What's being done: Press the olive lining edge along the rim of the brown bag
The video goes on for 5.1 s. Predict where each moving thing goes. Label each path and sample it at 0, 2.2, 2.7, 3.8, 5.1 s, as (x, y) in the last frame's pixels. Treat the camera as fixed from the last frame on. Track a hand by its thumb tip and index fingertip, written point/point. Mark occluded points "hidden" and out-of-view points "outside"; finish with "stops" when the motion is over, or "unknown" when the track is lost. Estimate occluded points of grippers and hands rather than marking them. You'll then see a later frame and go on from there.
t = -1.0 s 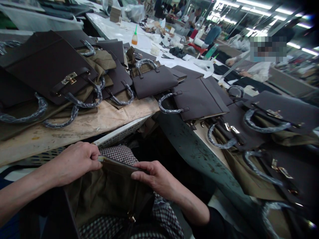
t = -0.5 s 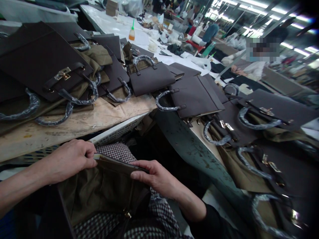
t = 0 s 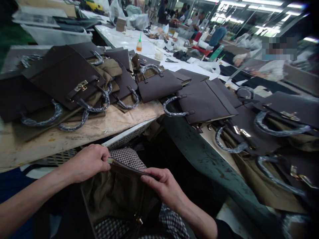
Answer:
brown handbag with olive lining: (119, 200) (117, 203) (139, 219) (138, 208) (124, 217)
left hand: (108, 165)/(101, 167) (97, 176)/(77, 181) (110, 188)/(97, 190) (114, 170)/(106, 175) (100, 186)/(95, 183)
right hand: (142, 177)/(136, 176) (116, 172)/(108, 171) (139, 176)/(123, 174) (127, 166)/(120, 163) (110, 177)/(106, 173)

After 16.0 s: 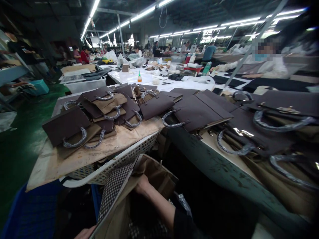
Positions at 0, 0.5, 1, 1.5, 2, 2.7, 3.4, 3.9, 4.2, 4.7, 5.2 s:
brown handbag with olive lining: hidden (112, 207) (102, 209) (101, 207) (106, 204) (112, 205) (111, 204) (109, 204) (109, 202) (110, 201) (112, 202)

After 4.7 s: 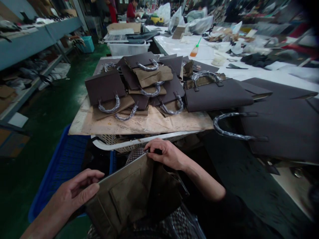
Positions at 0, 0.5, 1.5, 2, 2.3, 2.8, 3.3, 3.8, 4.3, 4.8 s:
brown handbag with olive lining: (135, 196) (136, 198) (138, 195) (139, 195) (138, 196) (141, 197) (141, 202) (142, 206) (140, 214) (140, 214)
left hand: (101, 179)/(105, 176) (124, 171)/(122, 175) (122, 177)/(119, 179) (126, 181)/(130, 177) (124, 176)/(126, 175) (113, 181)/(107, 184) (112, 187)/(103, 192) (113, 190)/(105, 194) (116, 196)/(107, 201) (116, 187)/(115, 192)
right hand: (149, 155)/(154, 158) (151, 156)/(155, 159) (152, 156)/(156, 158) (153, 158)/(144, 154) (151, 158)/(143, 155) (152, 157)/(143, 155) (152, 159)/(144, 158) (148, 166)/(140, 159) (122, 189)/(119, 186) (124, 188)/(122, 184)

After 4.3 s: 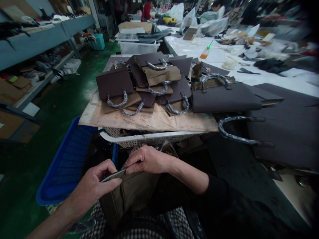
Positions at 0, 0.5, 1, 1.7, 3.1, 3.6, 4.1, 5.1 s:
brown handbag with olive lining: (142, 196) (142, 196) (147, 193) (148, 191) (145, 200) (143, 191) (144, 186) (149, 211)
left hand: (121, 178)/(114, 182) (123, 170)/(121, 176) (124, 168)/(117, 174) (129, 170)/(125, 172) (128, 180)/(119, 178) unknown
right hand: (127, 173)/(124, 171) (129, 173)/(127, 170) (151, 161)/(149, 161) (153, 160)/(153, 161) (127, 180)/(126, 175) (133, 172)/(131, 169) (150, 155)/(149, 153) (213, 218)/(197, 191)

